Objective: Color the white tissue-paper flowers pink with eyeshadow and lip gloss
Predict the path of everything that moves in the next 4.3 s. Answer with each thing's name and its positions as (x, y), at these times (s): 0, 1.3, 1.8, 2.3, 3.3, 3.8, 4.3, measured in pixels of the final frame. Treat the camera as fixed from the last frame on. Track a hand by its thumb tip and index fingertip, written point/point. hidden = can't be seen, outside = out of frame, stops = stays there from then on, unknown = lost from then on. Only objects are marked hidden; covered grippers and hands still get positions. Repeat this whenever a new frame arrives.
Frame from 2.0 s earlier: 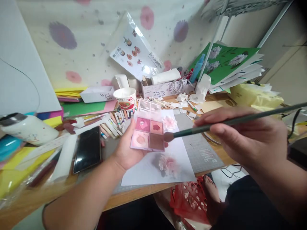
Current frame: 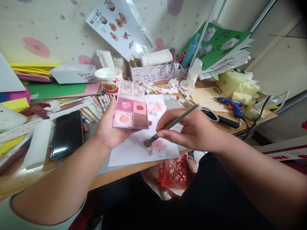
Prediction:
pink eyeshadow palette: (131, 109) (131, 108) (131, 107) (130, 106) (139, 115) stops
green-handled makeup brush: (172, 125) (203, 132) (179, 120) (180, 117) (187, 103) (184, 105) (196, 101)
left hand: (111, 96)/(138, 96) (112, 96)/(136, 95) (110, 95)/(135, 93) (114, 97)/(135, 95) (122, 103)/(149, 107) (122, 102)/(149, 108) (122, 102)/(145, 104)
right hand: (160, 132)/(163, 131) (176, 150)/(178, 145) (165, 129)/(169, 128) (175, 118)/(178, 118) (174, 106)/(172, 108) (168, 107)/(167, 111) (184, 103)/(186, 106)

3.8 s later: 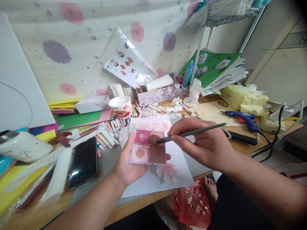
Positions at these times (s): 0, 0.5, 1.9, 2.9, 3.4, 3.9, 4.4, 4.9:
pink eyeshadow palette: (149, 141) (147, 139) (148, 140) (146, 139) (145, 138) (138, 132) (135, 129) (126, 128)
green-handled makeup brush: (189, 134) (201, 127) (190, 123) (183, 131) (177, 124) (184, 145) (202, 112) (173, 103)
left hand: (133, 130)/(157, 134) (132, 129)/(153, 129) (132, 131)/(156, 132) (131, 130)/(153, 130) (132, 131)/(153, 132) (121, 126)/(141, 119) (119, 124)/(138, 117) (111, 122)/(123, 114)
right hand: (174, 136)/(173, 140) (189, 129)/(191, 131) (179, 126)/(179, 128) (172, 133)/(173, 137) (165, 128)/(169, 130) (178, 151)/(181, 153) (184, 122)/(190, 123) (166, 108)/(169, 109)

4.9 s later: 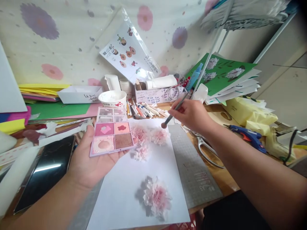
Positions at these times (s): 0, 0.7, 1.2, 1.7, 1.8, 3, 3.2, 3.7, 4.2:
pink eyeshadow palette: (113, 132) (119, 135) (111, 130) (107, 128) (107, 127) (107, 127) (108, 126) stops
green-handled makeup brush: (176, 109) (167, 108) (150, 133) (151, 112) (148, 116) (146, 112) (145, 116) (144, 118) (149, 119)
left hand: (93, 123)/(112, 113) (102, 125)/(125, 122) (95, 123)/(118, 117) (88, 121)/(111, 115) (89, 121)/(111, 115) (94, 119)/(116, 114) (94, 120)/(116, 114) (97, 119)/(117, 114) (98, 121)/(120, 116)
right hand: (167, 114)/(170, 116) (156, 115)/(158, 113) (150, 132)/(149, 133) (144, 118)/(145, 119) (144, 118)/(146, 119) (139, 118)/(139, 119) (140, 120)/(139, 121) (141, 120)/(142, 120) (142, 125)/(140, 126)

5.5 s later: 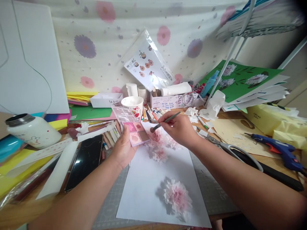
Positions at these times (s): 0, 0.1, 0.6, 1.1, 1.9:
pink eyeshadow palette: (132, 127) (132, 126) (133, 127) (152, 121) (171, 116)
green-handled makeup brush: (166, 121) (164, 122) (172, 125) (197, 119) (200, 130)
left hand: (126, 121)/(142, 121) (127, 121)/(142, 120) (128, 121)/(142, 119) (149, 116)/(162, 120) (173, 111)/(179, 117)
right hand: (161, 124)/(160, 124) (161, 124)/(160, 125) (168, 127)/(167, 127) (192, 120)/(191, 121) (197, 129)/(196, 129)

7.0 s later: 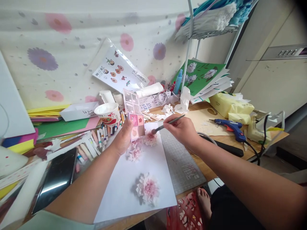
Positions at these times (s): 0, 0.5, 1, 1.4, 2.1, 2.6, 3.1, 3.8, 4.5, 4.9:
pink eyeshadow palette: hidden hidden (121, 131) (119, 132) (118, 133) (118, 133) (118, 131) (130, 166) (135, 168) (132, 164)
green-handled makeup brush: (168, 124) (147, 145) (153, 145) (148, 148) (150, 152) (145, 155) (154, 149) (185, 197) (197, 192) (189, 172)
right hand: (164, 124)/(164, 126) (143, 143)/(142, 147) (145, 149)/(144, 151) (145, 150)/(144, 153) (145, 154)/(142, 157) (144, 154)/(142, 158) (149, 151)/(148, 154) (175, 211)/(173, 212) (187, 199)/(184, 210) (183, 179)/(181, 185)

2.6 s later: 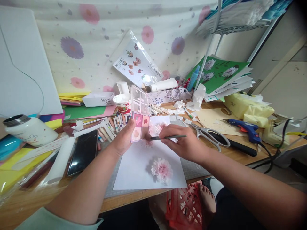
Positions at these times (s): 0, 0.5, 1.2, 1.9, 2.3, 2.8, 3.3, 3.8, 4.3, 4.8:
pink eyeshadow palette: (140, 117) (139, 116) (155, 143) (160, 145) (156, 142) (160, 143) (156, 141) (159, 147) (158, 146) (145, 144)
green-handled makeup brush: (166, 137) (173, 134) (206, 172) (221, 165) (209, 153) (208, 186) (208, 181) (212, 185) (217, 192) (224, 177)
left hand: (134, 117)/(152, 121) (133, 116)/(149, 115) (150, 149)/(168, 145) (150, 150)/(167, 144) (146, 147)/(165, 142) (151, 149)/(169, 147) (148, 147)/(166, 147) (155, 157)/(168, 143) (152, 156)/(167, 144) (132, 144)/(154, 139)
right hand: (164, 137)/(163, 139) (168, 136)/(167, 138) (196, 180)/(194, 181) (209, 171)/(209, 175) (202, 158)/(202, 162) (201, 182)/(199, 189) (199, 182)/(197, 189) (205, 184)/(205, 192) (210, 192)/(208, 199) (207, 182)/(207, 186)

